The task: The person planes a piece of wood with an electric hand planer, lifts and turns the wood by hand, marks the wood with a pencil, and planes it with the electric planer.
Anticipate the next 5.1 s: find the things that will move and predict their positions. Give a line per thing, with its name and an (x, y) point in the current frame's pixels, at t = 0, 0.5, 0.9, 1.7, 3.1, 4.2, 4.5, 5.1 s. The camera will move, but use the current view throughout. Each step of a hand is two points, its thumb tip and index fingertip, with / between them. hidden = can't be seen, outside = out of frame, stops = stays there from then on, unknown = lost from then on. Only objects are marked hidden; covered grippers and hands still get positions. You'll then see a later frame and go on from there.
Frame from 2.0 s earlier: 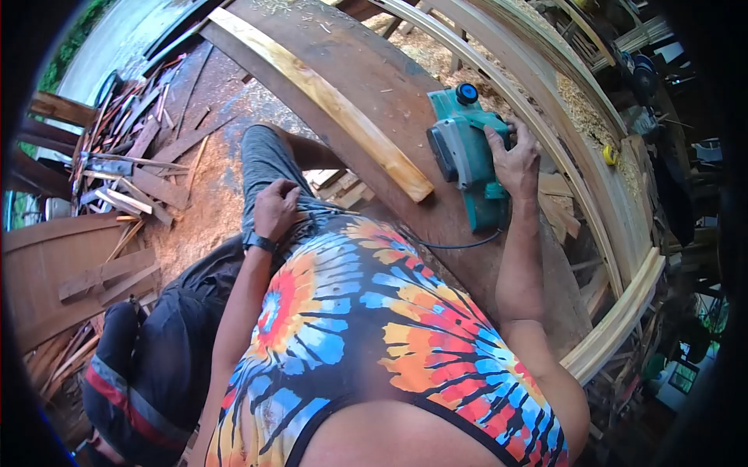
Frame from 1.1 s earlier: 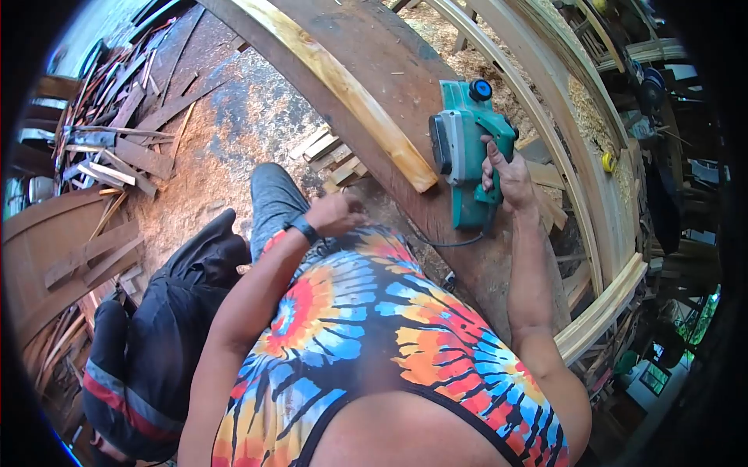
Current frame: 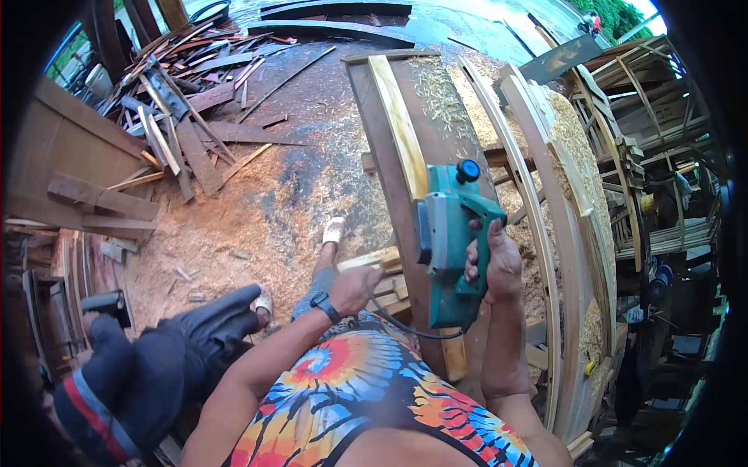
teal electric hand planer: (456, 239) (392, 88) (376, 45) (378, 46) (402, 95) (382, 58) (377, 49) (396, 87)
left hand: (382, 272)/(375, 282) (383, 193)/(381, 221) (371, 175)/(371, 201) (358, 202)/(352, 211) (345, 223)/(342, 229) (344, 198)/(342, 204) (343, 190)/(338, 199) (343, 211)/(341, 214)
right hand: (498, 220)/(474, 227) (409, 74)/(407, 98) (382, 19)/(385, 41) (378, 17)/(380, 40) (409, 90)/(407, 112) (389, 38)/(392, 61) (379, 20)/(382, 42) (406, 84)/(405, 108)

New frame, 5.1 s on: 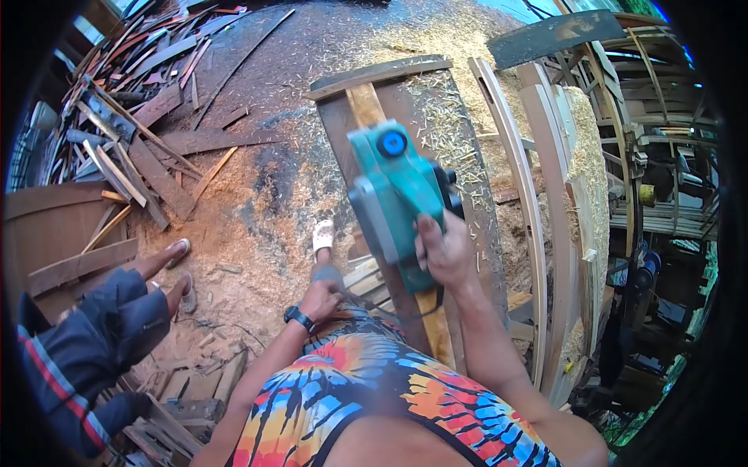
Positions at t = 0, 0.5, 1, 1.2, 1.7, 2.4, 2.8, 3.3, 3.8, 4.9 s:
teal electric hand planer: (403, 201) (370, 108) (500, 371) (500, 399) (498, 408) (499, 411) (496, 416) stops
short yellowish wooden plank: (409, 233) (409, 233) (409, 233) (409, 233) (403, 252) (397, 274) (456, 267) (430, 269) (408, 280) (481, 245)
left hand: (344, 296)/(341, 295) (326, 276)/(326, 276) (372, 357)/(367, 360) (412, 386)/(401, 384) (465, 383)/(437, 384) (455, 422)/(444, 412) outside outside outside outside
right hand: (422, 217)/(415, 228) (348, 83)/(366, 91) (491, 387)/(491, 365) (498, 409)/(496, 396) (498, 412)/(501, 404) stops

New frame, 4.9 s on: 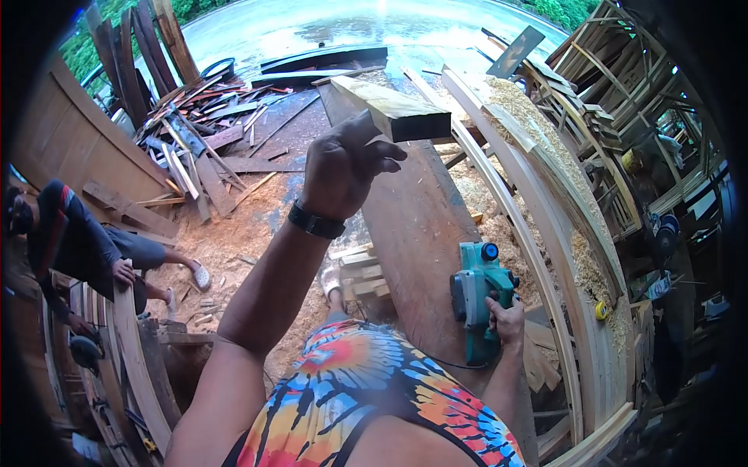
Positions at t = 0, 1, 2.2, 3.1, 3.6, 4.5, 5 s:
short yellowish wooden plank: (386, 103) (342, 111) (356, 115) (389, 110) (377, 115) (388, 151) (363, 186)
left hand: (348, 120)/(382, 115) (326, 130)/(362, 120) (323, 122)/(361, 115) (360, 119)/(388, 121) (348, 127)/(377, 118) (377, 191)/(374, 211) (405, 277)/(383, 267)
right hand: (488, 298)/(492, 295) (495, 446)/outside (544, 246)/(547, 242) (491, 276)/(500, 261) (491, 276)/(501, 261) (496, 272)/(498, 259) (491, 277)/(499, 263)

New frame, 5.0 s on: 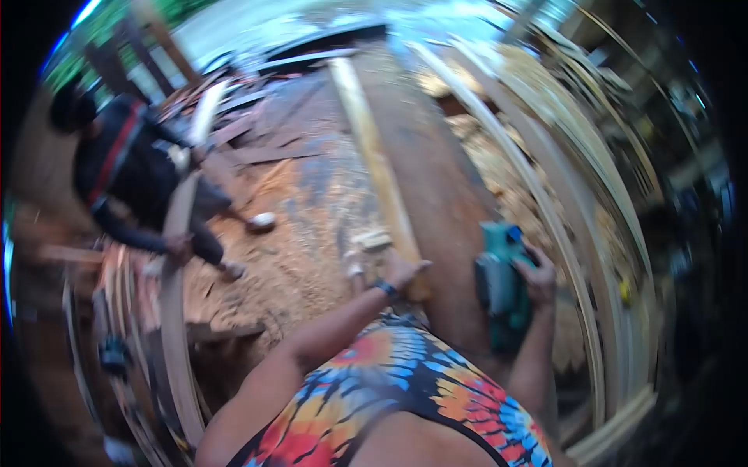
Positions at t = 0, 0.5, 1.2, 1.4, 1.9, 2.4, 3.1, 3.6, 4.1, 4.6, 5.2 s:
left hand: (427, 261)/(403, 252) (427, 262)/(399, 253) (413, 207)/(373, 194) (413, 207)/(373, 194) (413, 206)/(374, 194) (415, 207)/(374, 194) (412, 207)/(375, 199) (416, 206)/(376, 195) (415, 223)/(384, 195) (413, 243)/(397, 204) (411, 241)/(398, 202)
right hand: (516, 261)/(523, 244) (516, 260)/(526, 243) (550, 210)/(542, 208) (550, 196)/(542, 194) (541, 192)/(539, 193) (582, 271)/(580, 270) (586, 287)/(586, 289) (520, 256)/(535, 252) (523, 254)/(536, 258) (527, 254)/(538, 261) (533, 254)/(538, 267)

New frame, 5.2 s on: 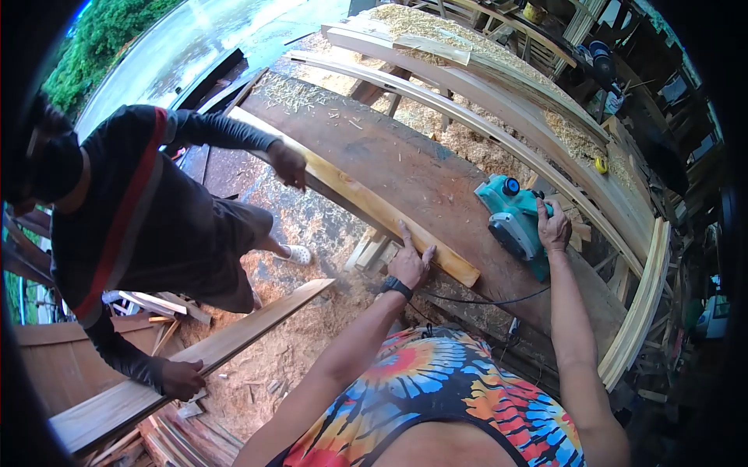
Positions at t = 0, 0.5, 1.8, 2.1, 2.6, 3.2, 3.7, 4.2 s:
teal electric hand planer: (517, 223) (516, 215) (498, 188) (515, 225) stops
short yellowish wooden plank: (353, 190) (349, 190) (349, 190) (349, 190) (358, 200) (346, 150) (333, 142) (326, 145)
left hand: (432, 248)/(396, 221) (511, 435)/(599, 401) unknown

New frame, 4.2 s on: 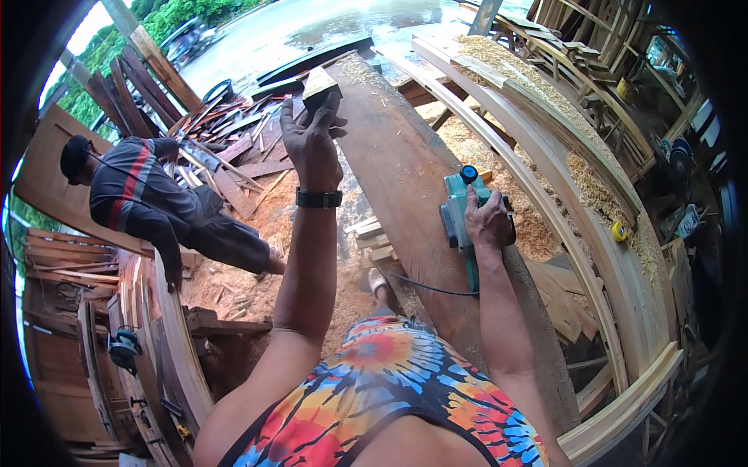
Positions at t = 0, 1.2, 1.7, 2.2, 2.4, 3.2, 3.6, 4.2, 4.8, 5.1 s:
teal electric hand planer: (470, 219) (467, 221) (466, 220) (469, 218) (469, 218) (470, 221) (468, 221) (449, 221) (415, 232) (401, 209)
short yellowish wooden plank: (319, 84) (334, 78) (333, 76) (322, 81) (322, 82) (358, 135) (366, 151) (389, 178) (383, 174) (380, 167)
left hand: (331, 100)/(294, 97) (346, 87)/(317, 92) (346, 86)/(317, 88) (334, 93)/(313, 95) (334, 94)/(315, 95) (400, 199)/(366, 171) (413, 239)/(386, 212) (366, 154)/(360, 141) (356, 139)/(346, 122) (349, 137)/(346, 123)
right hand: (471, 188)/(489, 194) (470, 187)/(489, 192) (470, 187)/(489, 193) (471, 187)/(491, 195) (472, 188)/(492, 195) (470, 200)/(490, 195) (469, 218)/(476, 212) (457, 215)/(461, 223) (424, 248)/(434, 263) (411, 216)/(421, 235)

